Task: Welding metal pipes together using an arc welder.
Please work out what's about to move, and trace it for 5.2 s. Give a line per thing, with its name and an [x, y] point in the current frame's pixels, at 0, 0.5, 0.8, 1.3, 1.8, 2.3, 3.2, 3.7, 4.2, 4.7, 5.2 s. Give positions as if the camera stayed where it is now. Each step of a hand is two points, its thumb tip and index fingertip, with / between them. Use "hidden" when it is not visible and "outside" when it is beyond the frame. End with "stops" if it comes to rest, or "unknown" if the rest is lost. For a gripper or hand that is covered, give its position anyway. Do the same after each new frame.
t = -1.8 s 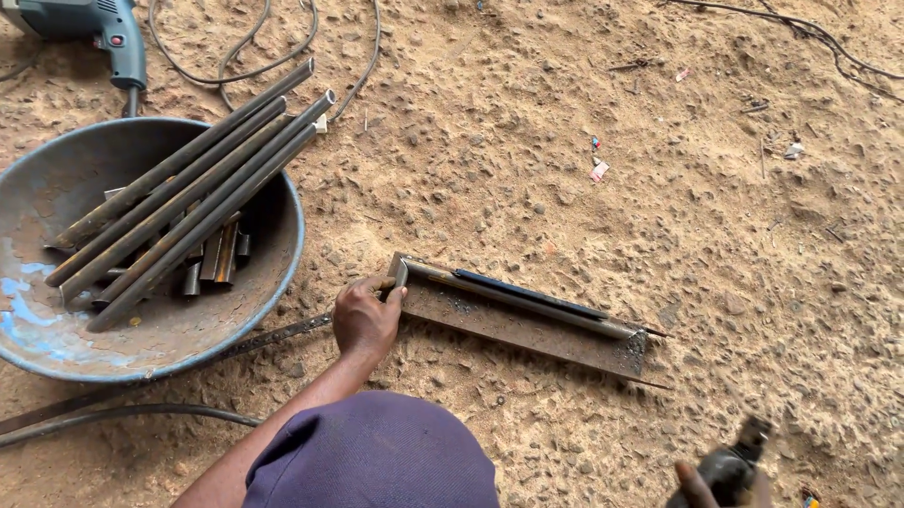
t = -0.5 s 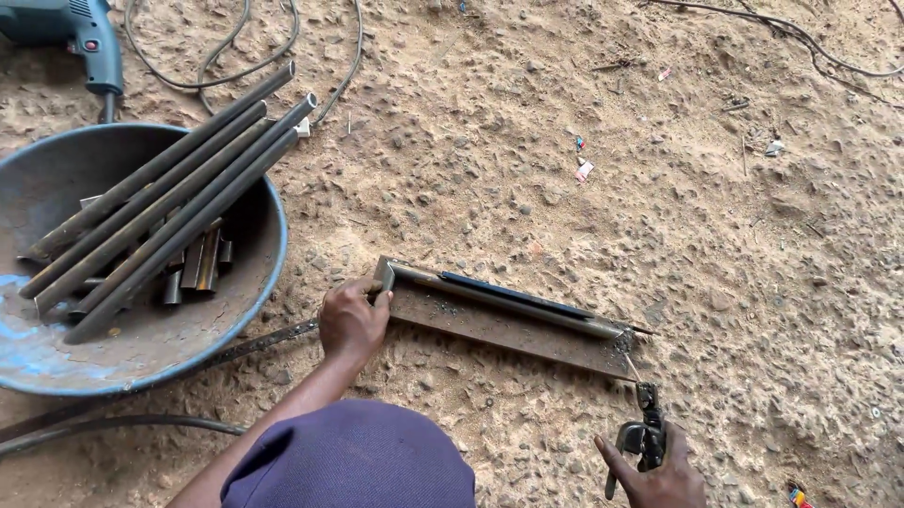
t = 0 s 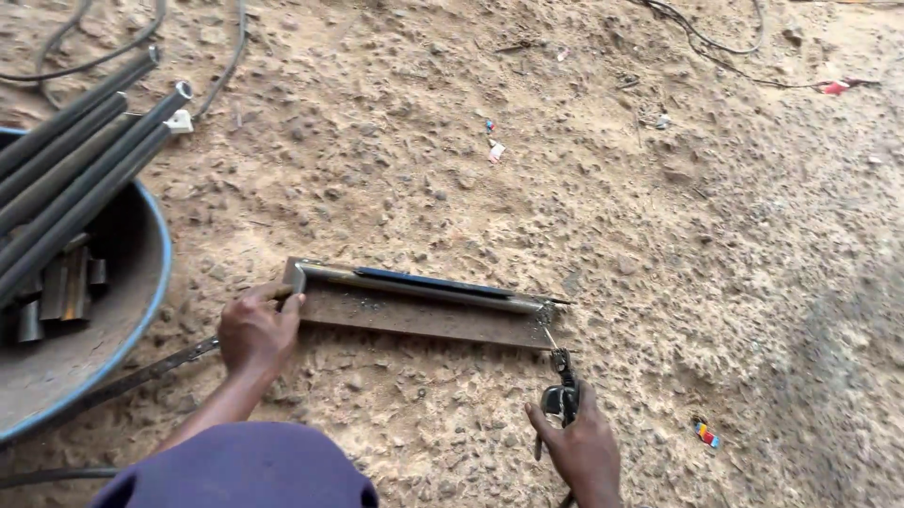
black welding electrode holder: [564, 395] [567, 389] [570, 388] [565, 395] [557, 389] [563, 386] [372, 307] [369, 309] [358, 308] [353, 308] [349, 310]
right hand: [532, 428]/[549, 386] [536, 423]/[557, 382] [540, 407]/[588, 376] [534, 408]/[586, 386] [525, 407]/[586, 376] [532, 410]/[569, 392] [368, 352]/[377, 283] [365, 355]/[374, 291] [355, 355]/[365, 289] [351, 357]/[358, 293] [349, 355]/[354, 290]

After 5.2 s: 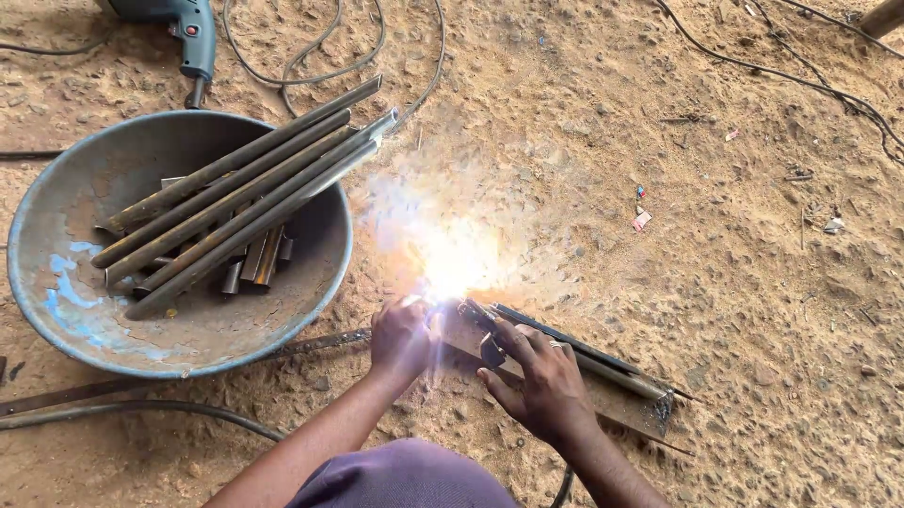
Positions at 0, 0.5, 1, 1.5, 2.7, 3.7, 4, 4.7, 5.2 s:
black welding electrode holder: [494, 336] [501, 335] [498, 338] [499, 340] [501, 340] [510, 340] [603, 364] [695, 441] outside
left hand: [434, 314]/[431, 310] [437, 316]/[428, 309] [437, 322]/[422, 312] [435, 320]/[420, 312] [426, 323]/[416, 323] [419, 322]/[411, 327] [447, 359]/[438, 363] [315, 273]/[297, 261] [309, 264]/[299, 254]
right hand: [484, 377]/[503, 319] [490, 378]/[513, 319] [487, 382]/[506, 324] [487, 382]/[510, 323] [490, 381]/[508, 320] [497, 385]/[517, 327] [573, 399]/[613, 343] [650, 458]/[708, 434] outside/[706, 507]

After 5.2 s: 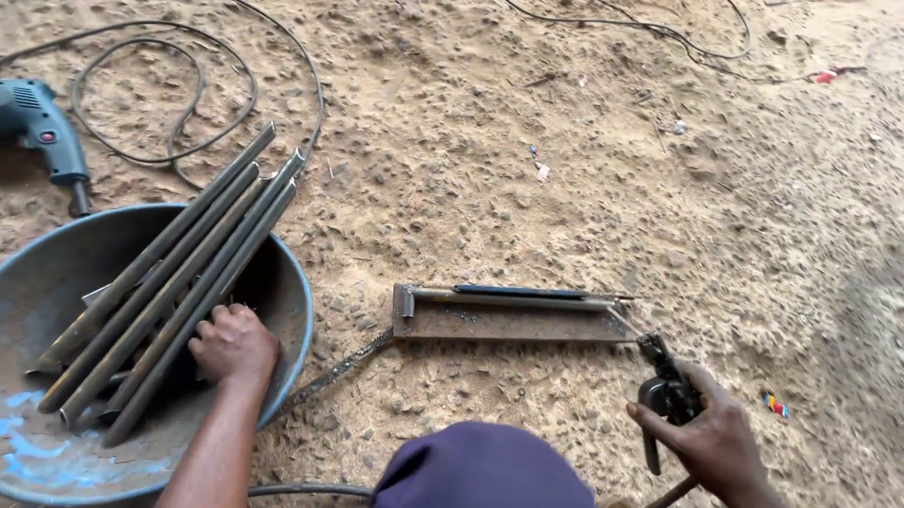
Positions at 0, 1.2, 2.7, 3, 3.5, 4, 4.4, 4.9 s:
black welding electrode holder: [670, 384] [696, 408] [691, 393] [692, 392] [695, 388] [685, 364] [661, 363] [653, 357]
short steel pipe piece: hidden [568, 264] [582, 329] stops
left hand: [247, 321]/[233, 316] [581, 261]/[559, 252] [585, 345]/[570, 344] [583, 346]/[565, 343] [579, 346]/[571, 353] stops
right hand: [635, 410]/[664, 379] [674, 383]/[672, 383] [680, 396]/[673, 381] [681, 396]/[676, 382] [684, 393]/[679, 378] [666, 380]/[689, 355] [645, 382]/[665, 352] [638, 376]/[657, 343]

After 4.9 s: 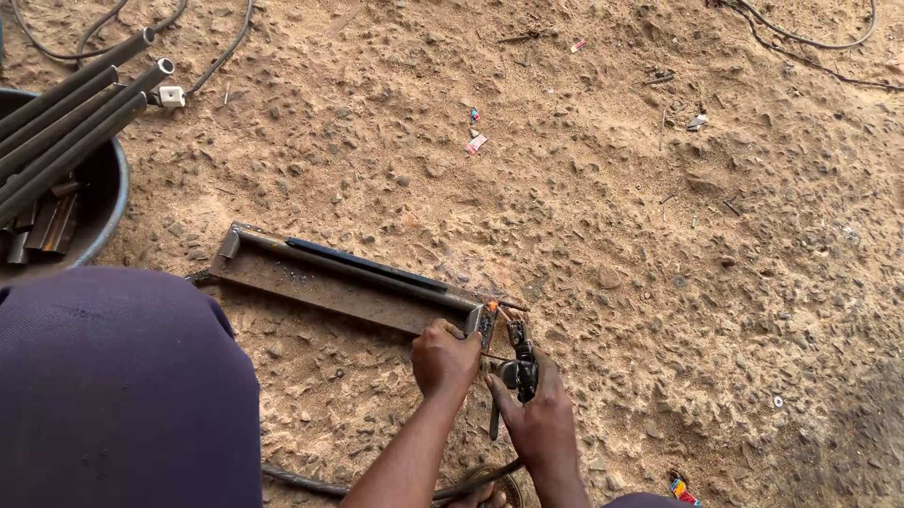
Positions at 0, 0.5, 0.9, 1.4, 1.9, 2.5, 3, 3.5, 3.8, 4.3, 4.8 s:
black welding electrode holder: [521, 367] [520, 368] [514, 371] [512, 370] [515, 369] [513, 367] [525, 369] [581, 384] [591, 387] [528, 363] [521, 366]
left hand: [471, 338]/[458, 343] [475, 336]/[456, 343] [478, 328]/[461, 339] [475, 331]/[459, 341] [470, 337]/[460, 342] [470, 337]/[460, 341] [471, 337]/[462, 344] [474, 335]/[461, 341] [460, 340]/[435, 317] [417, 331]/[391, 308] [386, 344]/[374, 342]
right hand: [491, 381]/[538, 353] [492, 383]/[537, 351] [480, 386]/[522, 348] [480, 387]/[521, 352] [483, 387]/[527, 351] [480, 388]/[524, 352] [493, 384]/[534, 351] [557, 380]/[586, 375] [578, 379]/[608, 389] [498, 381]/[536, 355] [491, 378]/[526, 352]

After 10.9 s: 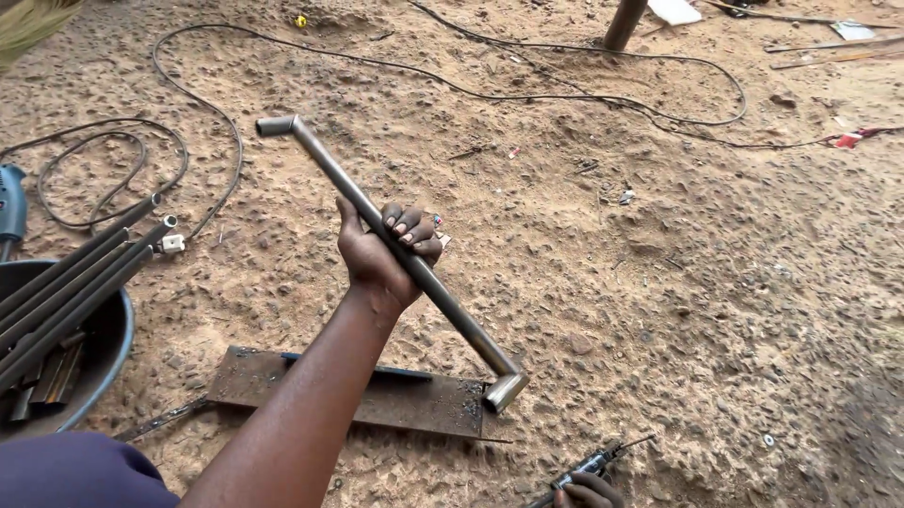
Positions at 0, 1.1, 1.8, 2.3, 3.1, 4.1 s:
black welding electrode holder: [586, 473] [580, 461] [580, 461] [580, 461] [582, 454] outside
long steel pipe: [404, 251] [379, 301] [402, 332] [356, 292] [339, 419] [344, 350]
short steel pipe piece: [275, 127] [231, 273] [267, 305] [266, 226] [204, 429] [244, 285]
short steel pipe piece: [503, 392] [537, 329] [532, 354] [449, 334] [477, 427] [459, 404]
left hand: [333, 194]/[385, 228] [367, 275]/[372, 297] [374, 319]/[393, 339] [352, 292]/[380, 303] [384, 423]/[374, 399] [388, 376]/[365, 367]
right hand: [556, 487]/[569, 479] [416, 343]/[415, 313] [442, 343]/[430, 335] [332, 507]/[347, 498] [572, 489]/[583, 495] outside

